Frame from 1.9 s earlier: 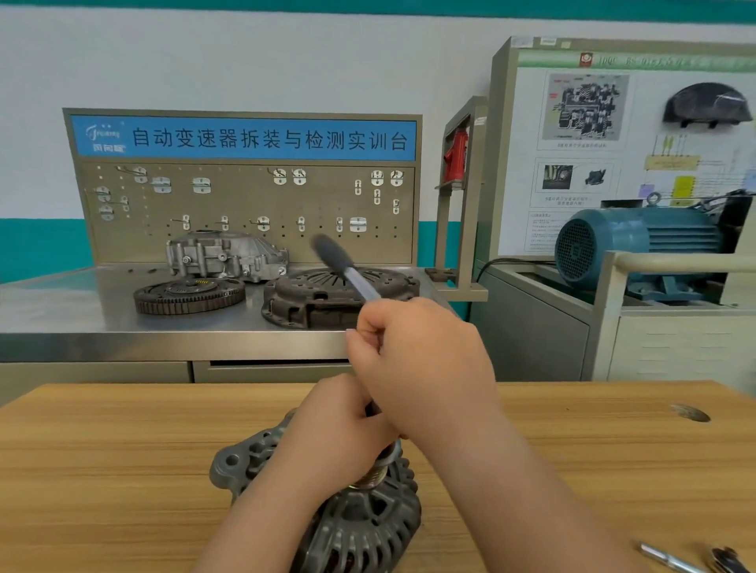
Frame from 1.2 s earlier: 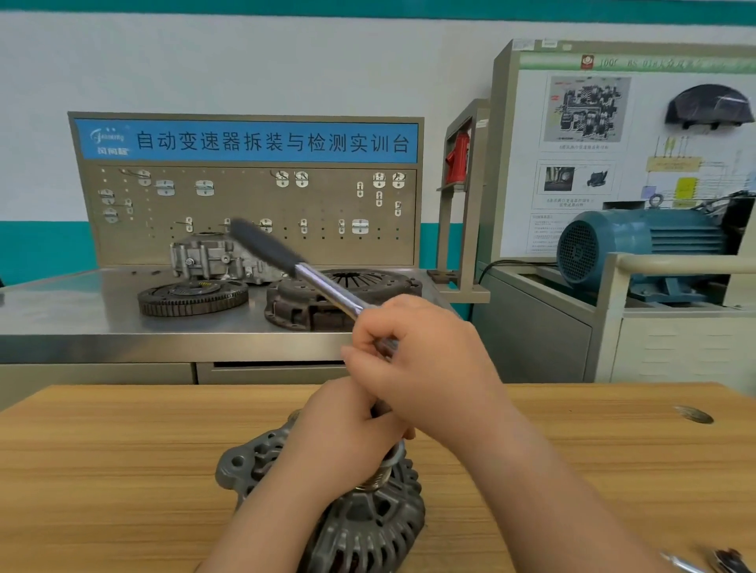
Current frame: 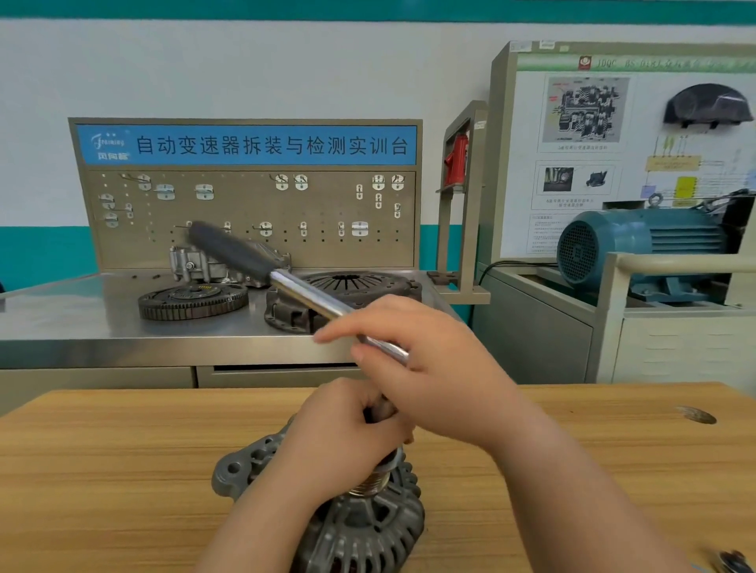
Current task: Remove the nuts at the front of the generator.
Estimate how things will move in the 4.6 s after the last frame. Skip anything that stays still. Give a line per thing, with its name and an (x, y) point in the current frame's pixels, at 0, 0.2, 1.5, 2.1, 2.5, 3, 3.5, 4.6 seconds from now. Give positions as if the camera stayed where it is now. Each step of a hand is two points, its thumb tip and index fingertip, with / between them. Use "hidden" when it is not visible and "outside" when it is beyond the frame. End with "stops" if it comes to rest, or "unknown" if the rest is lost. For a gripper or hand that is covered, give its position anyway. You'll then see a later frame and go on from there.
chrome socket wrench with black grip: (305, 293) (272, 299) (303, 290) (375, 294) (291, 294) (280, 293) (400, 296) (308, 289)
left hand: (407, 414)/(382, 438) (413, 406)/(386, 433) (411, 411)/(397, 417) (400, 417)/(380, 432) (400, 408)/(410, 435) (413, 405)/(394, 422) (383, 420)/(370, 443) (413, 408)/(384, 451)
right hand: (352, 340)/(311, 336) (357, 350)/(328, 362) (331, 353)/(355, 371) (337, 329)/(375, 346) (324, 349)/(350, 365) (338, 371)/(362, 371) (366, 315)/(371, 321) (319, 339)/(366, 365)

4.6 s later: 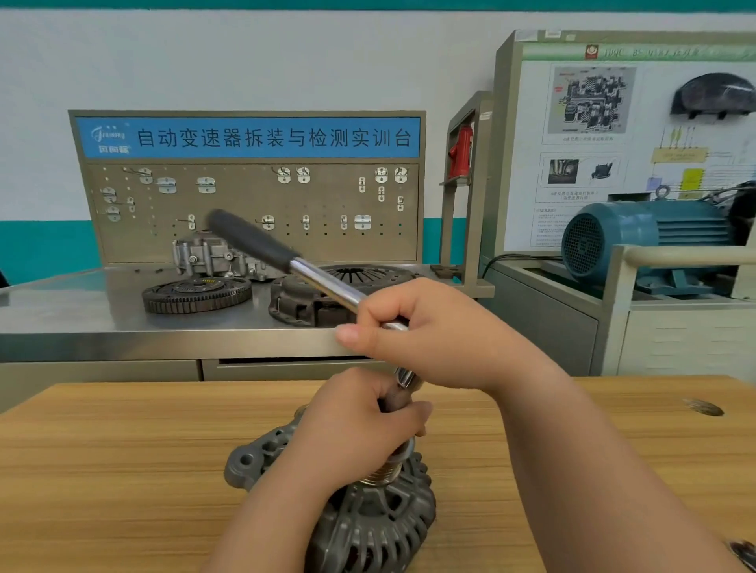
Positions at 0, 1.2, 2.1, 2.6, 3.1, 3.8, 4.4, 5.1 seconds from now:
chrome socket wrench with black grip: (320, 279) (389, 280) (399, 281) (272, 291) (337, 278) (393, 282) (378, 279) (346, 278)
left hand: (424, 399)/(397, 442) (403, 405)/(381, 433) (401, 411)/(407, 446) (423, 395)/(412, 421) (422, 394)/(400, 413) (409, 405)/(396, 427) (398, 405)/(382, 428) (409, 399)/(395, 428)
right hand: (332, 330)/(379, 356) (381, 310)/(369, 318) (365, 291)/(379, 313) (338, 348)/(370, 372) (335, 320)/(379, 358) (350, 304)/(389, 341) (358, 298)/(368, 321) (344, 312)/(376, 349)

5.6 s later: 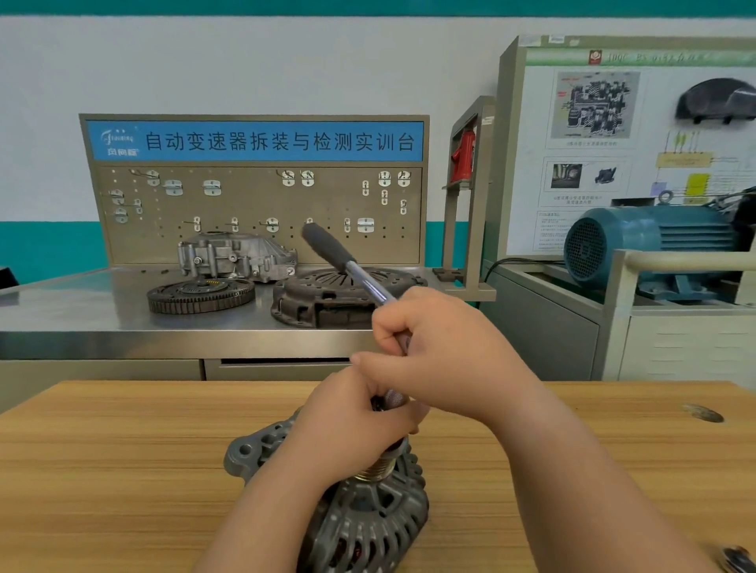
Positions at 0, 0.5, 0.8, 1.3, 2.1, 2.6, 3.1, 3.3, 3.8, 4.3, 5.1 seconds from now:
chrome socket wrench with black grip: (365, 281) (290, 290) (384, 285) (363, 280) (417, 288) (281, 288) (323, 283) (270, 293) (324, 283) (395, 284) (405, 287)
left hand: (423, 400)/(408, 416) (407, 397)/(417, 421) (396, 408)/(386, 436) (387, 403)/(404, 448) (394, 403)/(384, 425) (418, 390)/(410, 415) (414, 395)/(392, 418) (420, 393)/(410, 416) (413, 396)/(400, 418) (384, 400)/(377, 434) (377, 402)/(381, 443)
right hand: (355, 355)/(401, 357) (325, 356)/(370, 374) (339, 322)/(376, 348) (342, 310)/(368, 341) (374, 306)/(388, 329) (352, 348)/(387, 363) (341, 331)/(378, 355) (347, 353)/(384, 372) (329, 319)/(361, 353) (350, 294)/(366, 318) (357, 297)/(368, 322)

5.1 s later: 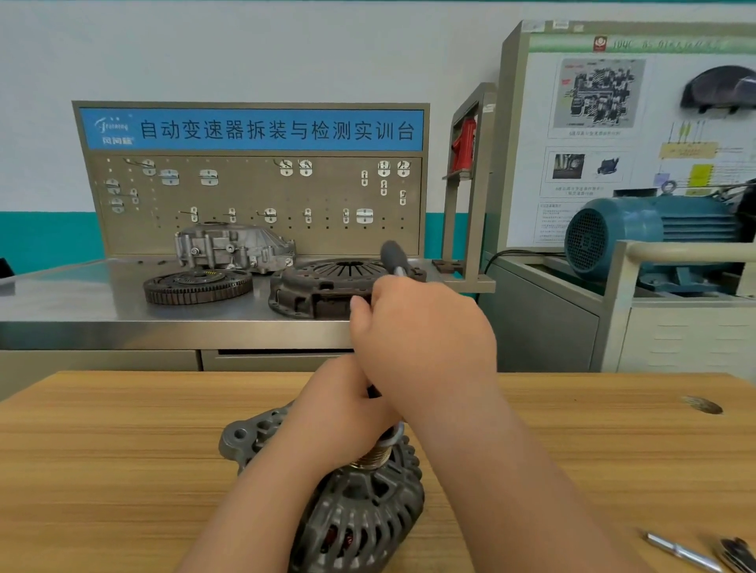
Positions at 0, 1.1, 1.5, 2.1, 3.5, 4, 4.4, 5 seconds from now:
chrome socket wrench with black grip: (402, 275) (276, 271) (374, 274) (397, 273) (326, 268) (276, 275) (401, 275) (299, 268)
left hand: (373, 393)/(376, 434) (415, 385)/(386, 411) (392, 398)/(374, 419) (385, 395)/(373, 421) (395, 388)/(388, 419) (416, 382)/(404, 398) (375, 390)/(372, 417) (409, 384)/(382, 418)
right hand: (351, 285)/(364, 311) (344, 339)/(375, 354) (348, 299)/(370, 324) (362, 288)/(366, 304) (330, 304)/(360, 337) (359, 351)/(388, 360) (347, 283)/(367, 306) (357, 316)/(332, 325)

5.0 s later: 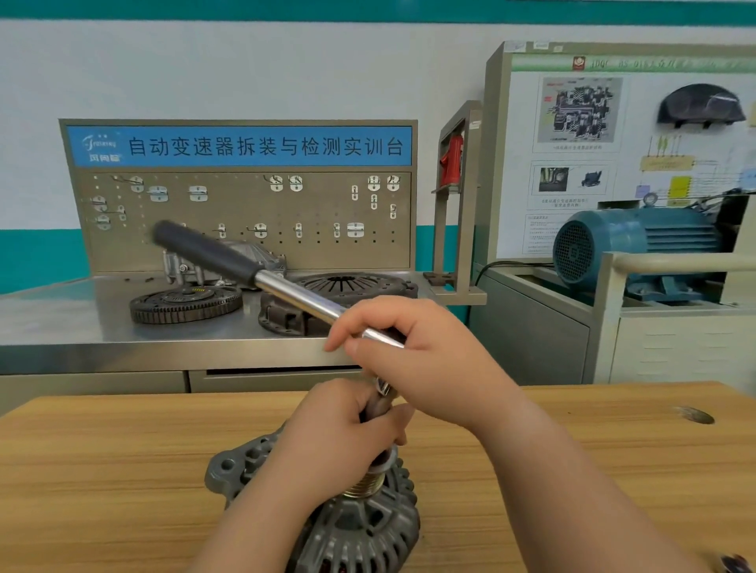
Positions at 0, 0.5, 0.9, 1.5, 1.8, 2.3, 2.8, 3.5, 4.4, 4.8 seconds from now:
chrome socket wrench with black grip: (287, 292) (286, 296) (346, 288) (260, 296) (373, 289) (287, 290) (276, 293) (316, 284) (285, 294) (377, 294)
left hand: (402, 406)/(375, 443) (407, 409)/(375, 431) (380, 416)/(379, 449) (397, 409)/(394, 439) (377, 422)/(353, 439) (386, 414)/(390, 438) (403, 401)/(388, 424) (399, 414)/(377, 432) (409, 407)/(369, 436) (364, 420)/(367, 456)
right hand: (347, 339)/(322, 350) (329, 351)/(350, 373) (334, 314)/(341, 344) (327, 357)/(352, 378) (339, 315)/(359, 340) (328, 345)/(350, 371) (347, 364)/(368, 376) (351, 330)/(311, 320) (348, 357)/(343, 366) (354, 313)/(350, 328)

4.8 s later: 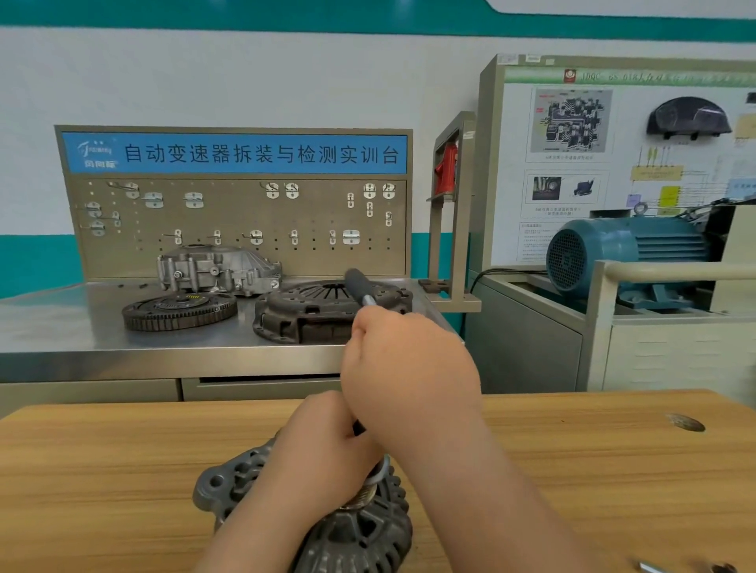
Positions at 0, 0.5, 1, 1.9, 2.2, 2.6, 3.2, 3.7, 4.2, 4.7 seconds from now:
chrome socket wrench with black grip: (370, 304) (256, 311) (277, 303) (245, 310) (386, 304) (234, 314) (281, 301) (369, 304) (290, 304) (260, 309)
left hand: (357, 429)/(359, 466) (384, 417)/(382, 441) (394, 418)/(382, 431) (395, 416)/(388, 444) (361, 422)/(352, 448) (399, 415)/(364, 442) (397, 417)/(374, 438) (369, 424)/(352, 448) (382, 419)/(382, 452) (402, 416)/(386, 440)
right hand: (347, 322)/(343, 337) (304, 371)/(344, 385) (313, 372)/(356, 380) (314, 375)/(351, 388) (335, 315)/(353, 338) (328, 374)/(359, 392) (334, 366)/(355, 380) (341, 322)/(362, 348) (335, 359)/(345, 375) (332, 368)/(357, 383)

